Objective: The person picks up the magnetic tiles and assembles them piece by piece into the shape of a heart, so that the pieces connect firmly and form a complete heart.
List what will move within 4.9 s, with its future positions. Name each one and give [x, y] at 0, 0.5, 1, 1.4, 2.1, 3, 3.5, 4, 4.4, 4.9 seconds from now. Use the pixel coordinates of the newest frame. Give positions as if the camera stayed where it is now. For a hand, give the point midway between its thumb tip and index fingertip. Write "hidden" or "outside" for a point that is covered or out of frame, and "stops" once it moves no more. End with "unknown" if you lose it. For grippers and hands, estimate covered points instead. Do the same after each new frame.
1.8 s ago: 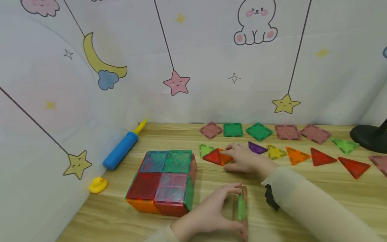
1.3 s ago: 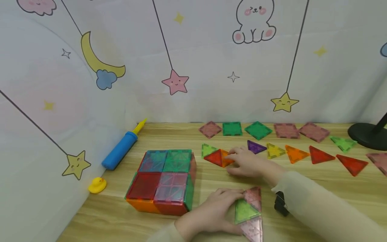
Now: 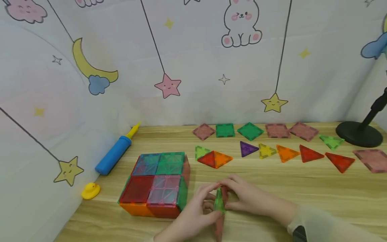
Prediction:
green, red and orange trapezoid of triangle tiles: [209, 159] [209, 158] [240, 180] [242, 184] [248, 191] [258, 203] [251, 205] stops
right hand: [216, 193] [215, 165] [238, 182] [240, 180] [242, 185] [245, 181] [242, 185] [241, 186] [242, 186] [248, 169]

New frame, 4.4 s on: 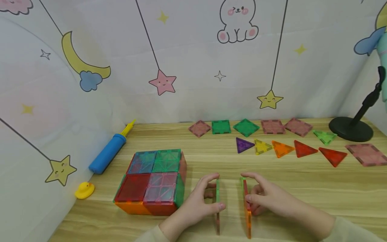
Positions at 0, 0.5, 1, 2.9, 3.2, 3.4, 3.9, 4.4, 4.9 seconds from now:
pink and green trapezoid of triangle tiles: [218, 202] [218, 202] [217, 202] [217, 202] [217, 202] [218, 202] [218, 195] [219, 193] [219, 191]
green square tile: [221, 127] [221, 127] [221, 127] hidden [222, 160] [224, 162] [230, 171] [231, 174] [233, 173]
left hand: [218, 186] [218, 187] [217, 187] [217, 187] [217, 187] [218, 187] [218, 179] [219, 176] [219, 173]
right hand: [239, 182] [244, 166] [229, 137] unknown

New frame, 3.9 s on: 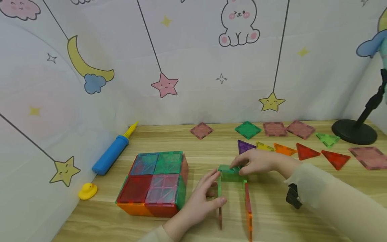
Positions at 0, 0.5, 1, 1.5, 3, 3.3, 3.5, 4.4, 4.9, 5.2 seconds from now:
green, red and orange trapezoid of triangle tiles: [249, 205] [249, 205] [249, 204] [247, 205] [249, 206] [249, 206] [249, 206] [249, 206] [252, 211] [256, 212]
green square tile: [232, 173] [233, 176] [234, 175] [235, 178] [234, 184] [234, 184] [234, 184] [234, 184] hidden hidden
green square tile: hidden hidden hidden hidden hidden [246, 129] [246, 130] [236, 162] [234, 192] [238, 193]

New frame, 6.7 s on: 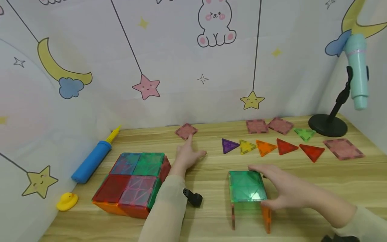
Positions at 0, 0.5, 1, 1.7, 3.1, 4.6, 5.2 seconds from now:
pink and green trapezoid of triangle tiles: [232, 200] [231, 200] [231, 200] [231, 201] [233, 206] [236, 208] [233, 206]
green square tile: [247, 186] [247, 186] [246, 186] [247, 186] [246, 183] [239, 188] [234, 186]
pink square tile: [186, 131] [186, 134] [198, 157] [210, 156] [251, 212] [258, 212] [259, 195]
left hand: [194, 140] [194, 142] [203, 159] [209, 155] [235, 197] [226, 188] [219, 193]
right hand: [249, 182] [249, 182] [249, 182] [249, 183] [258, 198] [246, 193] [242, 188]

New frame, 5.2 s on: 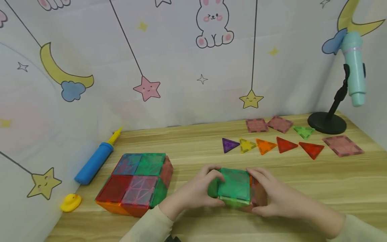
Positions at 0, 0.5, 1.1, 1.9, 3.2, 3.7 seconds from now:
pink and green trapezoid of triangle tiles: [234, 204] [235, 210] [235, 197] [235, 186] [227, 178] [215, 170]
green, red and orange trapezoid of triangle tiles: hidden hidden [237, 191] [235, 193] [227, 198] [217, 189]
green square tile: [214, 188] [211, 192] [211, 190] [211, 183] [203, 180] [194, 172]
green square tile: [235, 184] [234, 189] [235, 177] [235, 172] hidden hidden
left hand: [220, 191] [218, 195] [219, 194] [217, 184] [184, 174] [157, 176]
right hand: [242, 186] [241, 194] [242, 180] [246, 185] [234, 179] [223, 172]

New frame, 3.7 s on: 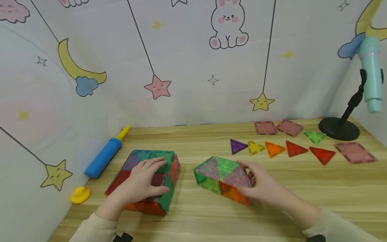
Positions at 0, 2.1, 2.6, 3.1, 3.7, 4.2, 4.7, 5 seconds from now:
pink and green trapezoid of triangle tiles: [224, 170] hidden [161, 146] [162, 143] [160, 140] stops
purple triangle tile: [237, 147] [237, 147] [237, 147] [237, 147] [237, 147] [224, 153] [221, 160] [218, 161]
yellow triangle tile: [255, 148] [255, 148] [255, 148] [255, 148] [249, 152] [243, 156] [236, 161] [230, 167]
orange triangle tile: [273, 149] [273, 149] [273, 149] [273, 149] [273, 149] [273, 149] [263, 149] [240, 165]
left hand: [166, 173] [166, 186] [166, 185] [166, 175] [218, 187] [219, 175] [224, 167] [223, 168]

